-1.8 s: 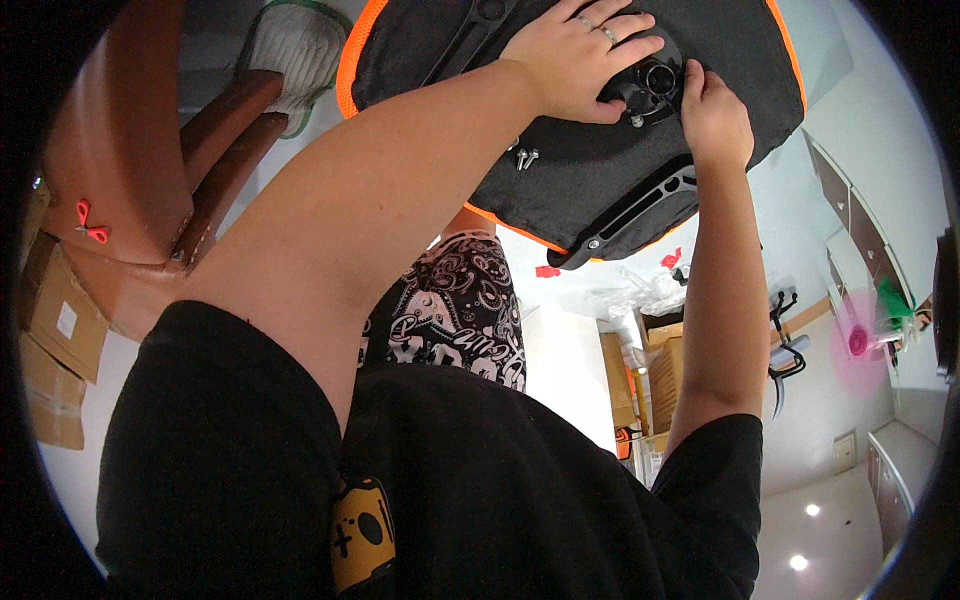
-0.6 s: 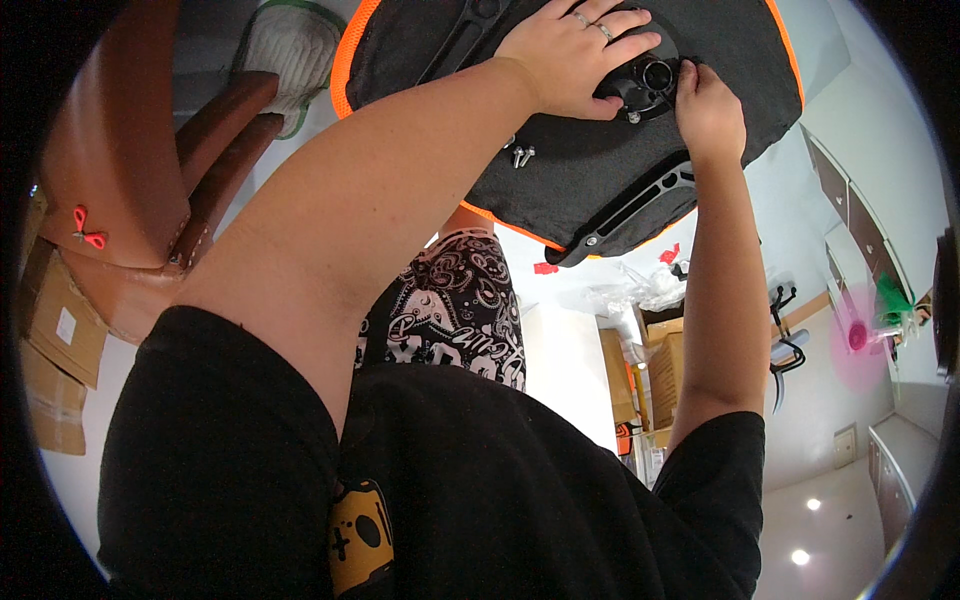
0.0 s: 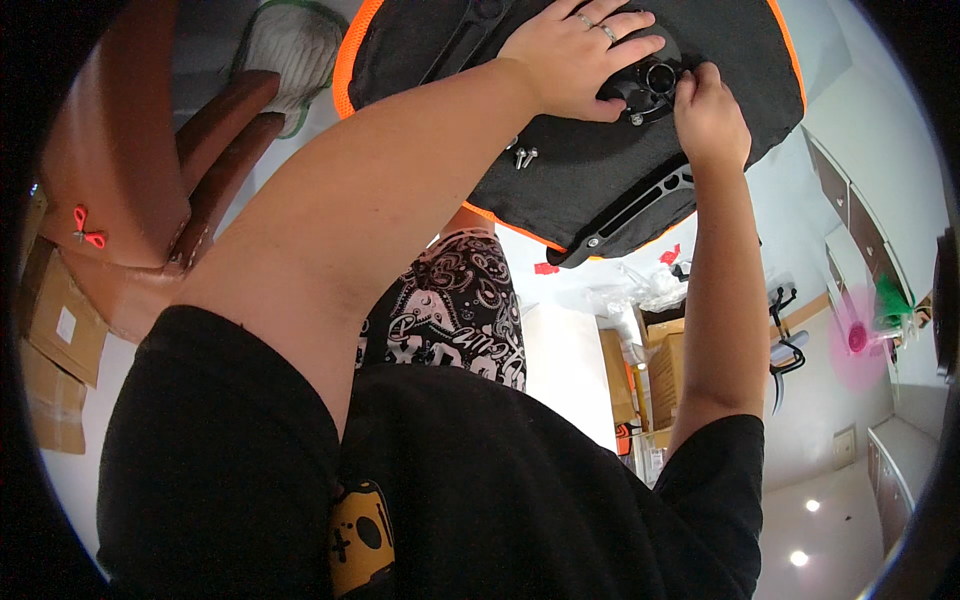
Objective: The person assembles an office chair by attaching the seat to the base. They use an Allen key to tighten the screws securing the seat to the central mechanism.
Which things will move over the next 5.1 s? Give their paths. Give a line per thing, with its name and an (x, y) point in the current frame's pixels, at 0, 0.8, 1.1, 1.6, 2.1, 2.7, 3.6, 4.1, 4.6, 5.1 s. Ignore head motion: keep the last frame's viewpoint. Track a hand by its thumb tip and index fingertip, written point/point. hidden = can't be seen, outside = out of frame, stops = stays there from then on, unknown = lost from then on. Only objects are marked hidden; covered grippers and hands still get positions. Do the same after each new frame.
right hand: (687, 72)/(696, 78) (629, 115)/(646, 124) stops

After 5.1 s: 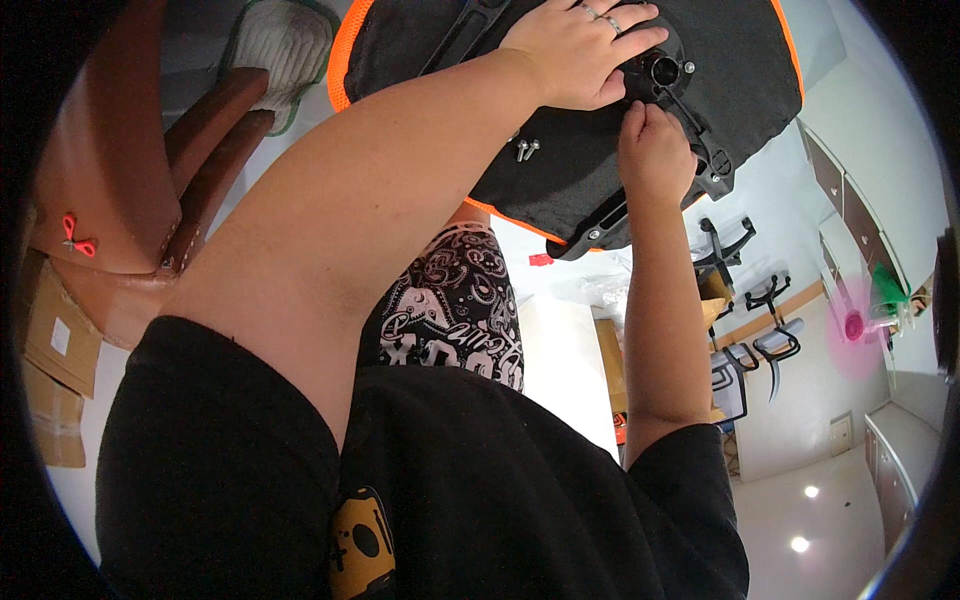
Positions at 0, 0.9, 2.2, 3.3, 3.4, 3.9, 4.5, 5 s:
silver screw: (531, 150) (547, 158) (652, 11) (648, 8) stops
left hand: (627, 69)/(661, 22) (617, 70)/(653, 22) (601, 85)/(633, 43) stops
right hand: (632, 107)/(643, 120) (532, 168)/(550, 151) (645, 16)/(648, 1) outside/(658, 11) outside/(656, 7) (635, 1)/(654, 16) outside/(669, 13) outside/(663, 17)

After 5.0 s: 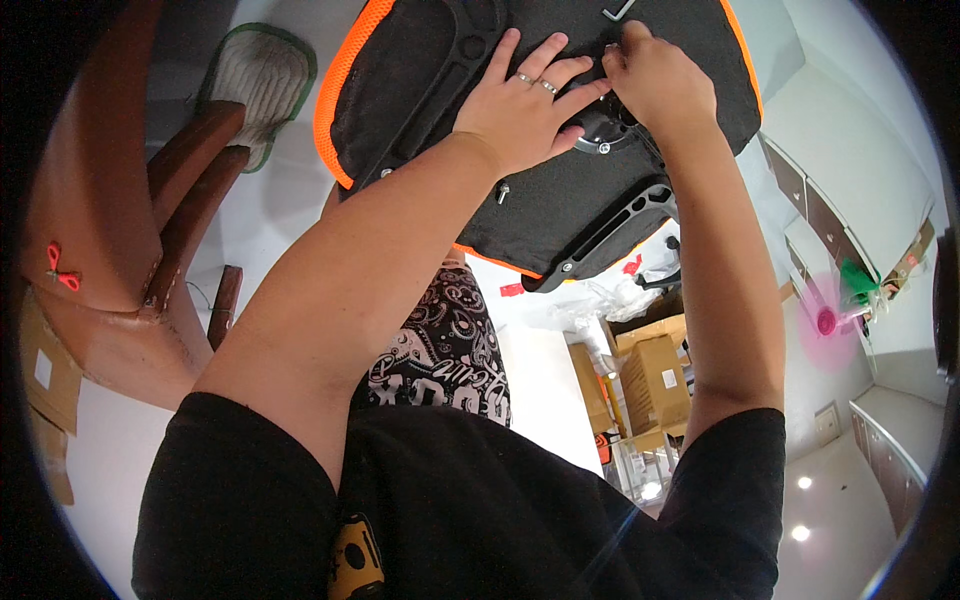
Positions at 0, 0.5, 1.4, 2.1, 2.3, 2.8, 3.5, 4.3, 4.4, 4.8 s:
right hand: (609, 38)/(629, 54) (603, 39)/(626, 57) (605, 34)/(630, 49) (612, 31)/(639, 49) (605, 34)/(631, 48) (604, 32)/(625, 47) (571, 46)/(573, 54) (489, 32)/(502, 22) (491, 29)/(502, 20) (479, 5)/(486, 4)

